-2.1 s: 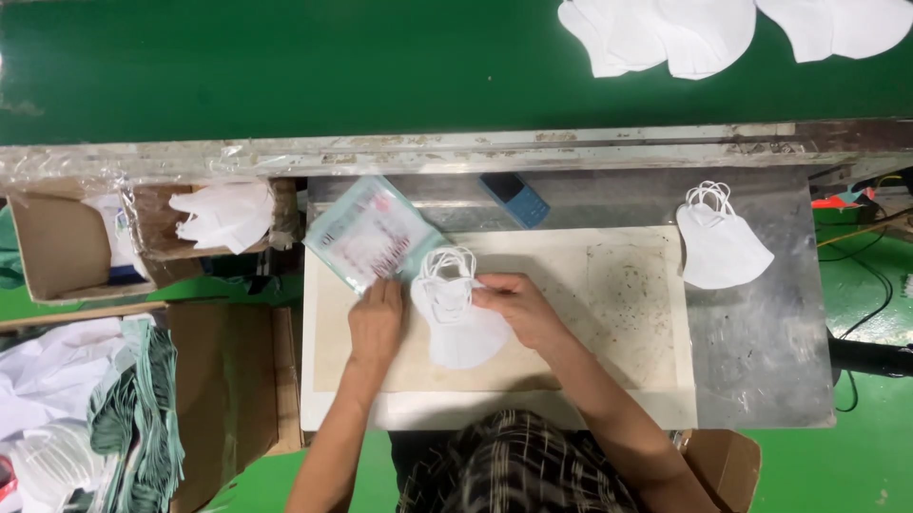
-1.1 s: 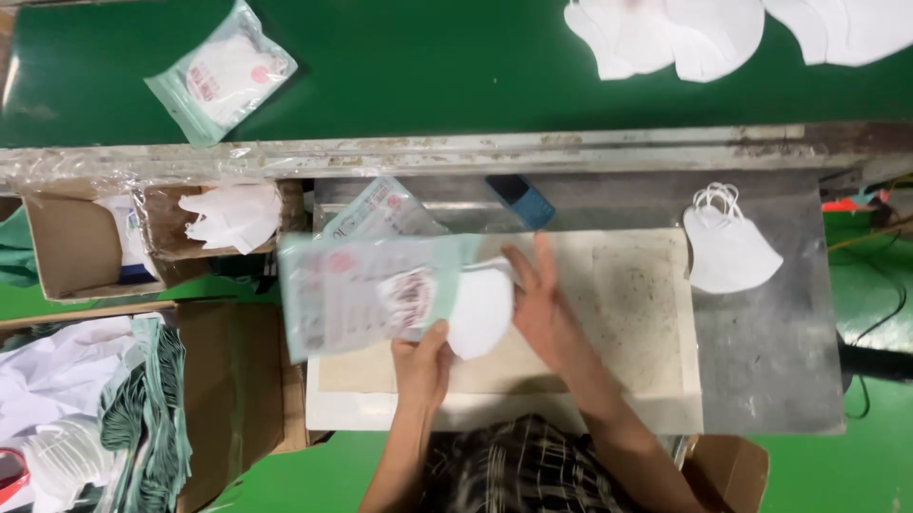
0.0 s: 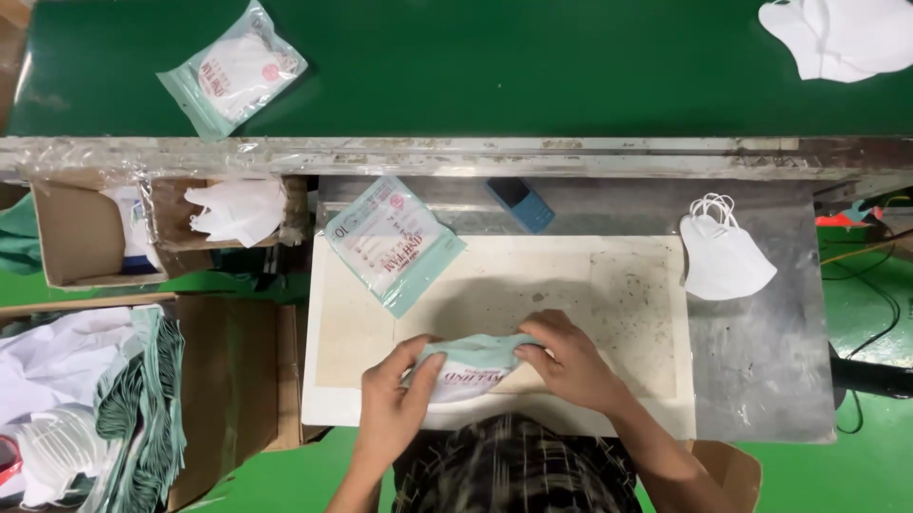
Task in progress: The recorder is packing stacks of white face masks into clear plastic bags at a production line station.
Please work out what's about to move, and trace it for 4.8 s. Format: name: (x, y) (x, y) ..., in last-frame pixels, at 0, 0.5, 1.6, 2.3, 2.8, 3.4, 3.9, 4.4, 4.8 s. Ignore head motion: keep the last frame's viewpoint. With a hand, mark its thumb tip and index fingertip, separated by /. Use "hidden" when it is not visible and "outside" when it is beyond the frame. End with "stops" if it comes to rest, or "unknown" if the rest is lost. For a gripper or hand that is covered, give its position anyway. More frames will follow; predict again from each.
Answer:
stack of white face masks: (465, 376) (497, 407) (340, 27) stops
clear and green plastic bag: (468, 366) (497, 400) (331, 32) stops
stack of white face masks: (839, 38) (839, 38) (839, 38) (839, 38) (785, 56) (680, 200) (531, 313) (525, 293) (476, 453)
left hand: (436, 362)/(435, 343) (459, 363)/(462, 348) (609, 329)/(612, 313) (616, 347)/(619, 339) (567, 61)/(510, 43) (541, 229)/(542, 185) (522, 357)/(503, 286) (493, 334)/(488, 316) (482, 357)/(477, 336)
right hand: (515, 358)/(516, 347) (514, 352)/(520, 351) (548, 284)/(552, 277) (551, 299)/(558, 285) (802, 113)/(818, 93) (647, 223)/(727, 146) (527, 334)/(557, 269) (526, 334)/(558, 260) (611, 296)/(594, 260)

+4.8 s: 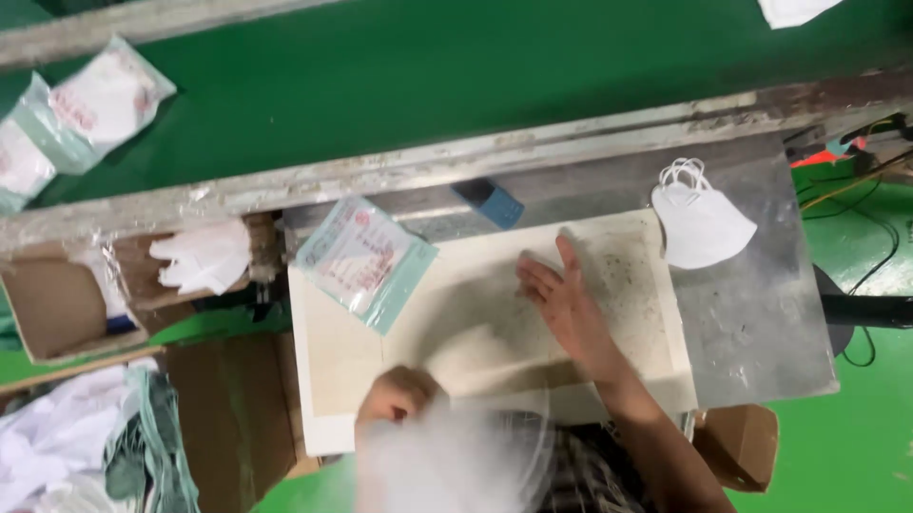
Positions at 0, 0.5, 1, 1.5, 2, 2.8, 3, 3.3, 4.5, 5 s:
stack of white face masks: (454, 459) (469, 309) (470, 312) (442, 309) (463, 327) (410, 337) (414, 367) (413, 417) (140, 151) (140, 151)
clear and green plastic bag: (365, 262) (365, 262) (365, 262) (343, 258) (399, 296) (384, 351) (403, 369) (413, 410) (144, 156) (144, 156)
bundle of green plastic bags: hidden hidden hidden hidden hidden hidden hidden hidden (119, 495) outside
left hand: (458, 355)/(451, 334) (466, 347)/(460, 335) (473, 330)/(454, 295) (389, 308)/(387, 302) (460, 339)/(456, 330) (447, 343)/(445, 327) (509, 454)/(510, 453) (421, 400)/(415, 391) (156, 503)/(126, 510) outside
right hand: (577, 273)/(558, 238) (489, 335)/(497, 270) (500, 309)/(491, 297) (464, 282)/(457, 274) (482, 307)/(476, 294) (457, 327)/(448, 297) (473, 343)/(462, 336) (456, 395)/(455, 396) (249, 171)/(253, 139) (209, 431)/(114, 385)

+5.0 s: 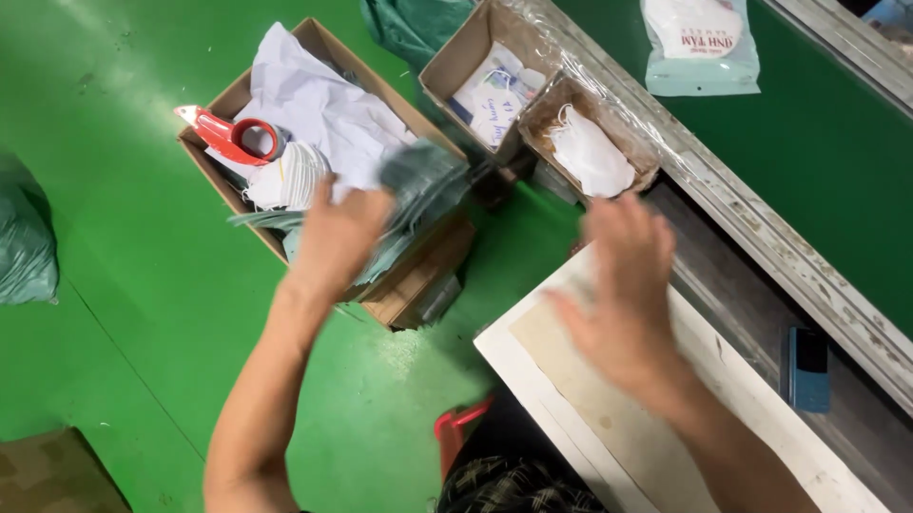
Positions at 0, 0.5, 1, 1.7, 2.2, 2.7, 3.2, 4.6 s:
bundle of green plastic bags: (407, 192) (598, 376) (589, 399) (683, 372) (656, 298) (754, 356) (751, 337) (751, 337)
left hand: (369, 221)/(380, 203) (583, 356)/(583, 341) (570, 414)/(582, 402) (634, 168)/(639, 166) (681, 273)/(698, 254) (670, 416)/(705, 383) outside (707, 478)/(760, 416)
right hand: (547, 292)/(587, 210) (626, 357)/(635, 322) (611, 396)/(612, 372) (698, 401)/(709, 371) (675, 323)/(695, 309) (748, 399)/(771, 391) (800, 488)/(811, 473) (704, 452)/(783, 440)

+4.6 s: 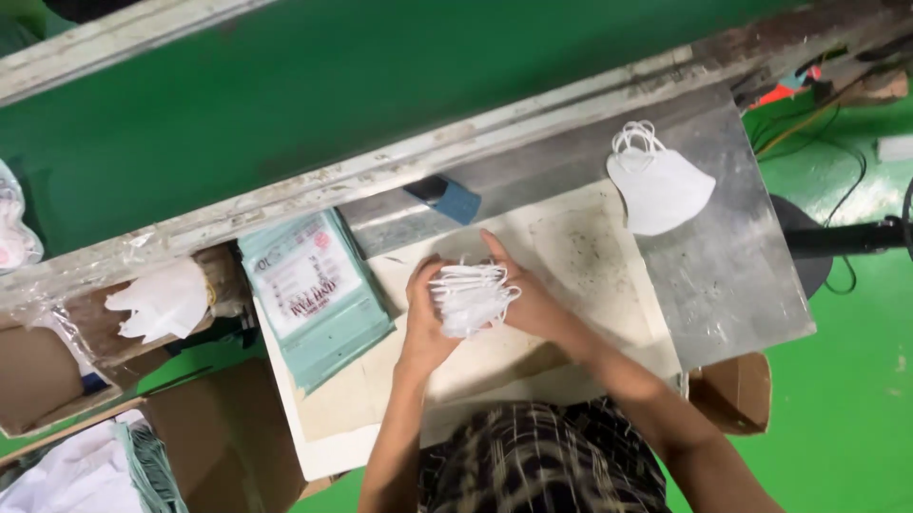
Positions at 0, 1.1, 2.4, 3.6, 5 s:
stack of white face masks: (471, 296) (463, 442) (418, 333) (421, 301) (454, 361)
clear and green plastic bag: hidden hidden (316, 291) (334, 317) (454, 351)
left hand: (488, 324)/(442, 264) (447, 364)/(442, 339) (315, 343)/(313, 334) (417, 332)/(391, 301) (416, 349)/(409, 337)
right hand: (476, 307)/(493, 232) (516, 289)/(476, 269) (437, 309)/(428, 295) (445, 333)/(453, 266) (498, 319)/(503, 314)

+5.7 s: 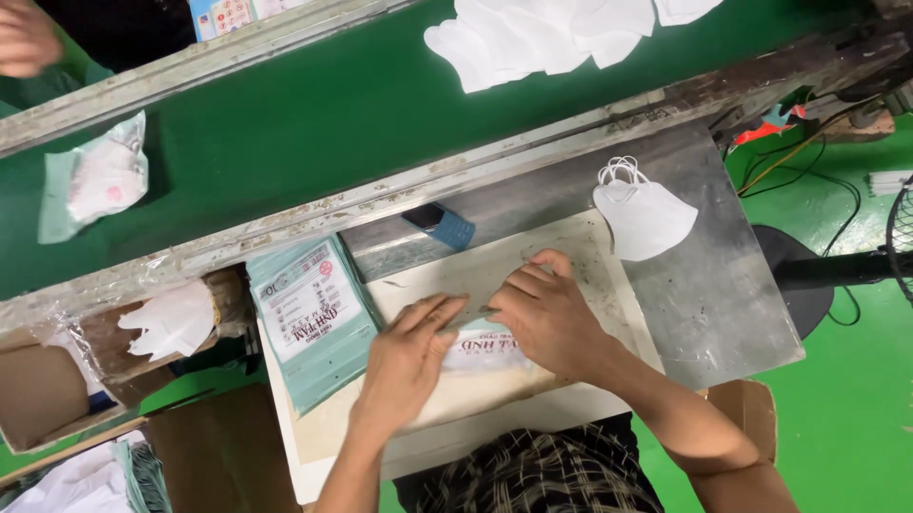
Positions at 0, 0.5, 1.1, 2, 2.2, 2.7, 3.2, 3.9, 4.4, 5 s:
stack of white face masks: (482, 349) (89, 184) stops
clear and green plastic bag: (481, 343) (90, 190) stops
stack of white face masks: hidden hidden hidden hidden hidden hidden (561, 26) (580, 28) (488, 135) (495, 299)
left hand: (456, 328)/(460, 302) (222, 304)/(216, 275) (487, 319)/(483, 309) (498, 311)/(492, 297) (497, 314)/(489, 298) (499, 309)/(491, 295) (507, 301)/(502, 289) (474, 55)/(430, 48) (472, 160)/(472, 124) (509, 330)/(475, 264)
right hand: (489, 321)/(487, 307) (489, 291)/(489, 263) (483, 274)/(479, 268) (494, 263)/(488, 261) (492, 266)/(486, 260) (494, 260)/(488, 257) (506, 256)/(499, 250) (651, 52)/(652, 36) (571, 161)/(591, 91) (510, 305)/(507, 246)

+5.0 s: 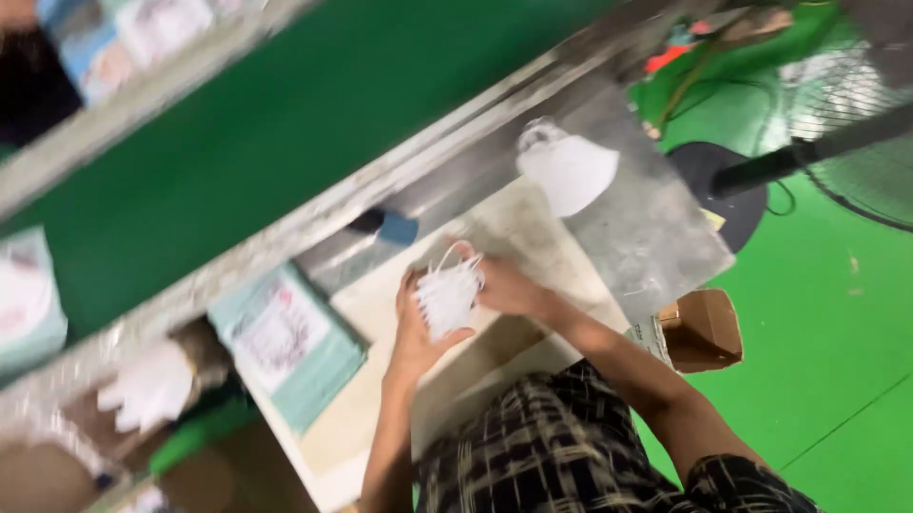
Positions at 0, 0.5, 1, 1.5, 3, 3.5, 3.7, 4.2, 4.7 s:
stack of white face masks: (448, 295) (447, 297) (396, 424) (432, 317) (384, 346) (416, 334) (425, 307) (369, 301) (397, 323)
clear and green plastic bag: hidden hidden hidden hidden (275, 319) (335, 336) (357, 281) (286, 354) (384, 344)
left hand: (465, 325)/(417, 269) (467, 309)/(434, 269) (417, 404)/(422, 388) (429, 344)/(423, 324) (310, 374)/(307, 370) (394, 361)/(392, 359) (374, 357)/(344, 344) (358, 340)/(342, 321) (382, 393)/(326, 349)
right hand: (460, 301)/(446, 243) (473, 313)/(443, 233) (503, 243)/(490, 206) (441, 308)/(427, 259) (379, 330)/(371, 321) (405, 318)/(398, 312) (423, 290)/(414, 287) (395, 327)/(379, 307) (424, 323)/(408, 312)

